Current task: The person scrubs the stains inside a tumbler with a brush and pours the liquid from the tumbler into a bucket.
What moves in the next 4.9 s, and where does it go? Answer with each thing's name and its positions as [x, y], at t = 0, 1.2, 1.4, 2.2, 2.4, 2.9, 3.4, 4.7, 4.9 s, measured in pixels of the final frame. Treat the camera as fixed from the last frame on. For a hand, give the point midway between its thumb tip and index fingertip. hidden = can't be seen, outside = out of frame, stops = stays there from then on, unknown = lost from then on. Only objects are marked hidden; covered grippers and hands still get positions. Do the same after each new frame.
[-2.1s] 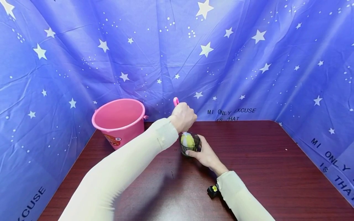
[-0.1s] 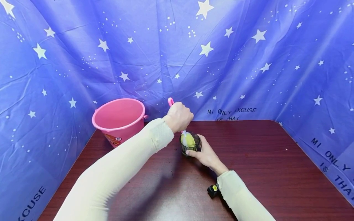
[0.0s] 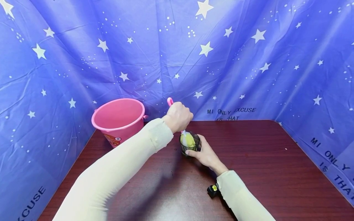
pink-handled yellow sponge brush: [179, 123] [175, 125] [175, 125] [172, 127] [171, 128] [169, 129] [167, 130] [164, 136] [163, 137]
left hand: [188, 120] [185, 123] [184, 124] [181, 127] [180, 128] [177, 128] [175, 129] [169, 134] [168, 134]

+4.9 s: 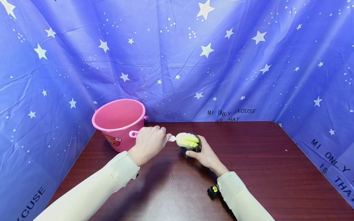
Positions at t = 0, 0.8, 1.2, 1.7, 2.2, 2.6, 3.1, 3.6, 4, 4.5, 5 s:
pink-handled yellow sponge brush: [163, 138] [162, 139] [163, 139] [161, 137] [159, 139] [158, 141] [158, 144] [158, 146] [159, 147] [159, 149] [157, 150]
left hand: [169, 135] [167, 140] [167, 139] [165, 138] [163, 141] [161, 143] [160, 146] [161, 148] [162, 151] [162, 154] [161, 155]

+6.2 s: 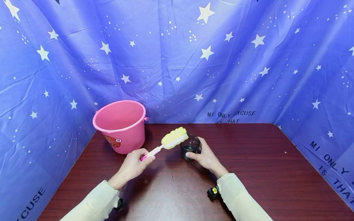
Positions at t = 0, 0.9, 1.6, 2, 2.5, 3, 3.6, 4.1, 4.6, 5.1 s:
pink-handled yellow sponge brush: [152, 153] [147, 156] [147, 158] [147, 160] [147, 161] [147, 162] stops
left hand: [156, 160] [150, 164] [149, 166] [150, 167] [150, 168] [150, 169] [150, 170] stops

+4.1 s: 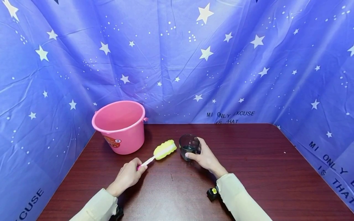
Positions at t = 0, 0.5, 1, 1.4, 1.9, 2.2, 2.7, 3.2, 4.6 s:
left hand: [148, 169] [147, 169] [147, 170] [146, 171] [146, 171] [145, 168] [140, 160] [133, 152] [113, 137]

